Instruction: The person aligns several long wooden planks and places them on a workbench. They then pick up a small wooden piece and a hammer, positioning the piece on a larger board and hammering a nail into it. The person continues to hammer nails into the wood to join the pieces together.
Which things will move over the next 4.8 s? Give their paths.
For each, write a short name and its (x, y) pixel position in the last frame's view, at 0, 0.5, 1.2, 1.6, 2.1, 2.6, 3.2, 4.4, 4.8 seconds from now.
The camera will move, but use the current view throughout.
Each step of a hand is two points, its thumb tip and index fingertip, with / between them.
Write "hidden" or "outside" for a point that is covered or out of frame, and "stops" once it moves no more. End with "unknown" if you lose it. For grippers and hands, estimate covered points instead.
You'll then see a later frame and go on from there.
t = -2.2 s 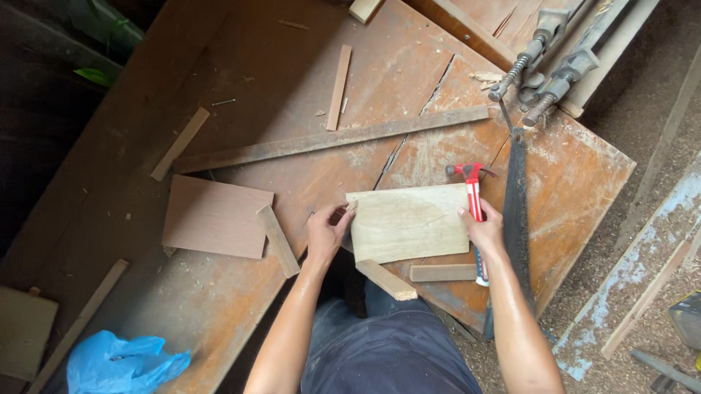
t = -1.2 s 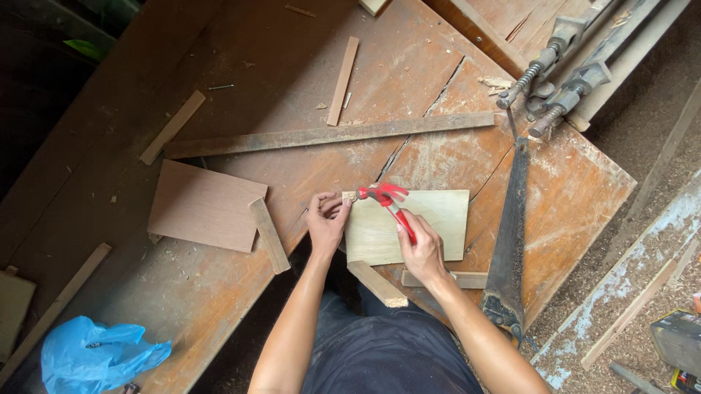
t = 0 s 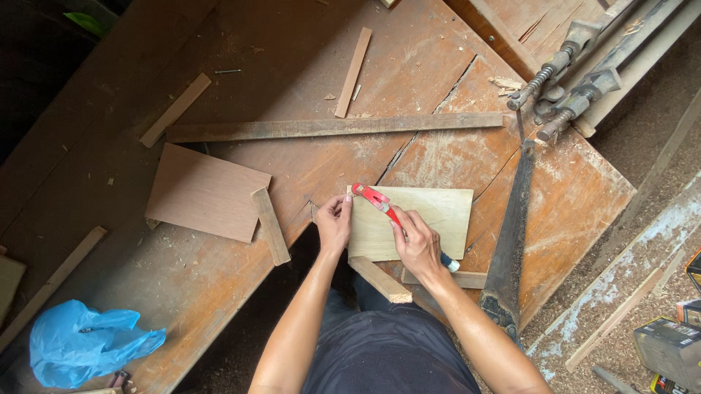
red claw hammer: (394, 218) (392, 217) (396, 208) (398, 209) (397, 213) (400, 211) (394, 219) (413, 201) (418, 205)
right hand: (395, 224)/(393, 205) (393, 227)/(390, 210) (397, 216)/(399, 199) (398, 218)/(400, 202) (397, 220)/(397, 204) (401, 220)/(403, 202) (398, 234)/(395, 217) (409, 209)/(414, 193) (416, 213)/(422, 196)

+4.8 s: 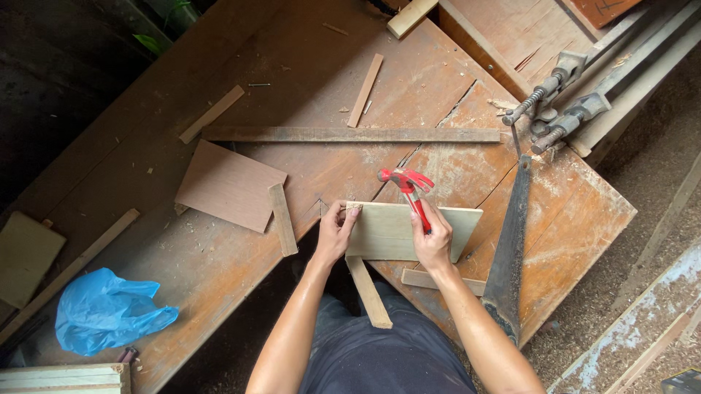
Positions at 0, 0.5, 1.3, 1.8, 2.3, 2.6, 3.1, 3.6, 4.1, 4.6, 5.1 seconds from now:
red claw hammer: (416, 205) (416, 205) (416, 202) (366, 177) (351, 174) (348, 169) (343, 155) stops
pale plywood board with attached strip: (407, 232) (407, 233) (341, 178) (352, 181) (355, 173) (357, 172) (360, 164) stops
short weathered wooden block: (283, 219) (283, 219) (283, 219) (283, 219) (265, 210) (270, 202) (279, 188) (290, 196) (282, 199) (296, 201) (297, 197)
left hand: (356, 210)/(356, 208) (358, 214)/(357, 209) (342, 203)/(350, 191) (310, 181)/(308, 168) (270, 199)/(248, 189) (268, 192)/(252, 186) (261, 199)/(258, 208) (284, 216)/(293, 200) (282, 208)/(277, 199) (299, 208)/(294, 202) (299, 201)/(298, 187)
right hand: (413, 212)/(420, 197) (414, 214)/(420, 199) (403, 204)/(412, 197) (346, 182)/(359, 172) (335, 178)/(347, 170) (333, 174)/(345, 168) (330, 159)/(343, 156) stops

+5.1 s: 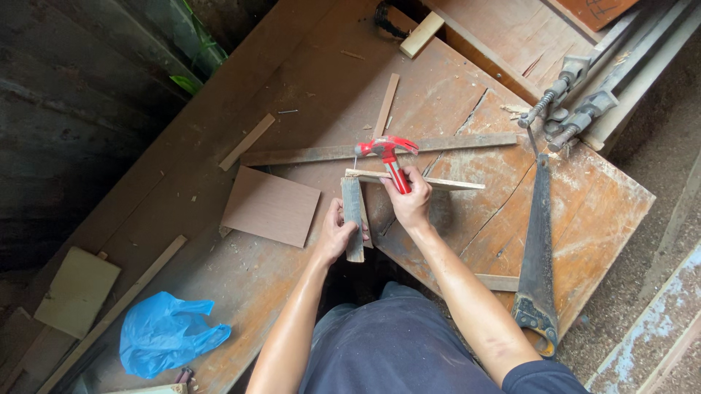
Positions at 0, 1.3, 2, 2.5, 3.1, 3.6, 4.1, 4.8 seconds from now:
red claw hammer: (396, 173) (395, 174) (396, 174) (397, 176) (407, 188) (415, 198) (416, 203) (417, 204)
pale plywood board with attached strip: (414, 181) (413, 182) (414, 180) (414, 182) (420, 192) (425, 197) stops
short weathered wooden block: (353, 219) (362, 215) (360, 217) (356, 218) (365, 224) (365, 231) (371, 236) (371, 241)
left hand: (355, 222)/(352, 209) (362, 190)/(342, 174) (363, 193)/(349, 165) (363, 193)/(351, 166) (368, 198)/(359, 176) (372, 208)/(365, 183) (374, 214)/(366, 193) (372, 214)/(367, 195)
right hand: (383, 179)/(396, 176) (381, 179)/(394, 176) (382, 180)/(394, 175) (383, 180)/(395, 175) (391, 189)/(403, 184) (398, 197)/(410, 195) (399, 203)/(411, 199) (399, 206)/(411, 200)

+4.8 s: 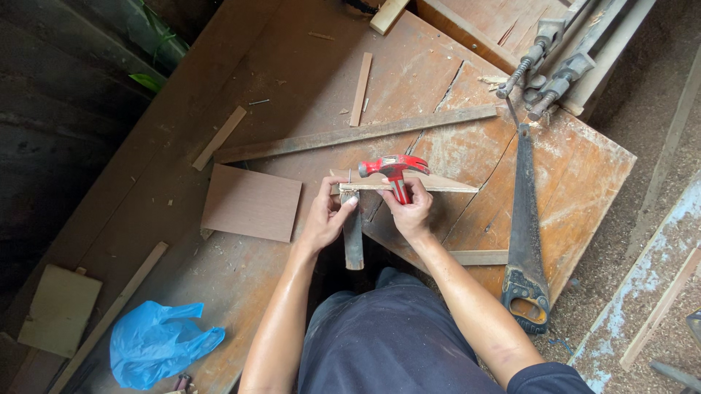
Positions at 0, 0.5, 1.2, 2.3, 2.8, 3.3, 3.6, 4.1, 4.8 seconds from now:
red claw hammer: (399, 186) (400, 189) (425, 206) (437, 193) (415, 192) (386, 187) (375, 183) (369, 181) (363, 178)
pale plywood board with attached strip: (407, 184) (410, 188) (415, 202) (408, 204) (381, 219) (366, 222) (354, 220) (345, 216) (339, 211)
short weathered wooden block: (352, 230) (348, 231) (364, 198) (361, 183) (356, 174) (329, 179) (322, 175) (317, 163) (288, 163)
left hand: (354, 201)/(347, 182) (355, 195)/(348, 175) (389, 188)/(384, 160) (382, 181)/(388, 160) (373, 181)/(381, 160) (349, 182)/(358, 160) (340, 178)/(332, 154) (336, 176)/(326, 152) (330, 163)/(325, 134)
right hand: (381, 190)/(393, 183) (384, 190)/(397, 189) (410, 205)/(414, 198) (409, 193)/(426, 182) (385, 197)/(406, 186) (359, 190)/(371, 173) (350, 186)/(361, 170) (343, 183)/(357, 166) (339, 179)/(351, 164)

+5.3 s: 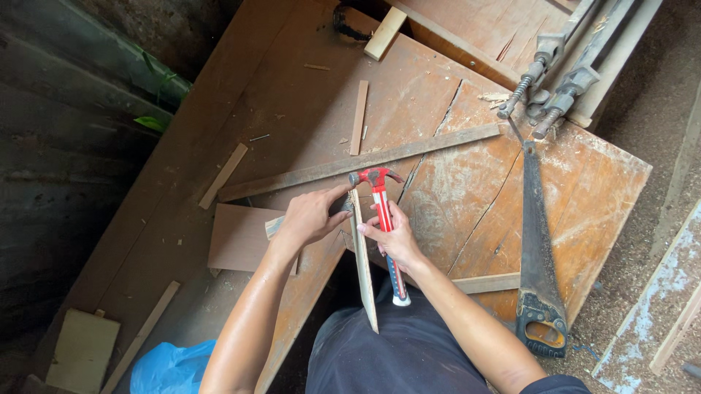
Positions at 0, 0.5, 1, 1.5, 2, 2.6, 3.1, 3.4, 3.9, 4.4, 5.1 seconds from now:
red claw hammer: (386, 222) (388, 223) (405, 233) (407, 233) (399, 238) (403, 235) (399, 235) (400, 235) (401, 235) (395, 237) (390, 231)
short weathered wooden block: (307, 217) (307, 216) (309, 216) (306, 216) (307, 216) (303, 215) (302, 217) (302, 214) (301, 214) (259, 226) (241, 237)
left hand: (350, 216)/(349, 184) (352, 216)/(351, 186) (352, 215)/(353, 185) (350, 213)/(349, 184) (349, 212)/(347, 183) (349, 210)/(346, 182) (348, 214)/(345, 184) (349, 218)/(343, 185) (347, 212)/(345, 182) (289, 194)/(282, 186) (319, 217)/(315, 189)
right hand: (359, 227)/(371, 208) (370, 221)/(374, 209) (400, 220)/(393, 224) (402, 215)/(393, 221) (394, 221)/(388, 228) (398, 218)/(391, 225) (392, 219)/(385, 225) (393, 219)/(385, 226) (396, 220)/(387, 225) (365, 239)/(384, 226) (362, 245)/(377, 226)

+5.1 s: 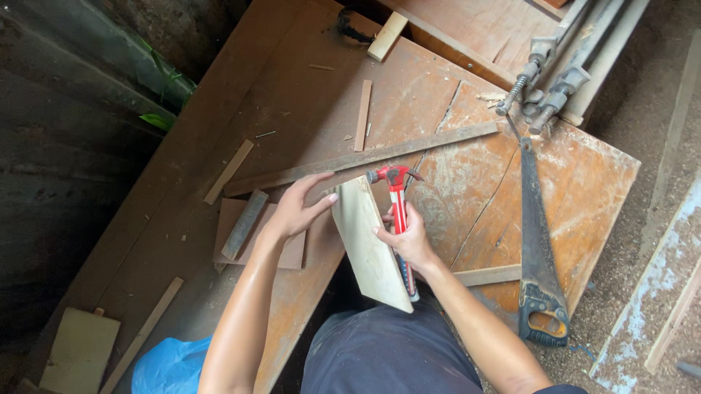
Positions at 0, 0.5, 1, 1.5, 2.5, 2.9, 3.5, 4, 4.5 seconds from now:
red claw hammer: (401, 219) (401, 240) (389, 245) (372, 297) (350, 340) (347, 341) (384, 322) (385, 333) (387, 322)
pale plywood board with attached strip: (370, 243) (370, 274) (340, 308) (350, 337) (340, 388) (341, 388) (322, 374) (322, 358) (335, 333)
left hand: (334, 201)/(330, 176) (349, 229)/(346, 226) (305, 275)/(307, 265) (342, 337)/(335, 326) (323, 362)/(318, 355) (323, 364)/(320, 357) (323, 385)/(319, 381) outside (291, 378)/(263, 356)
right hand: (373, 232)/(388, 214) (380, 264)/(387, 236) (367, 269)/(376, 242) (356, 329)/(356, 305) (331, 356)/(332, 342) (333, 356)/(332, 342) (360, 333)/(365, 316) (363, 333)/(368, 320) (370, 336)/(370, 318)

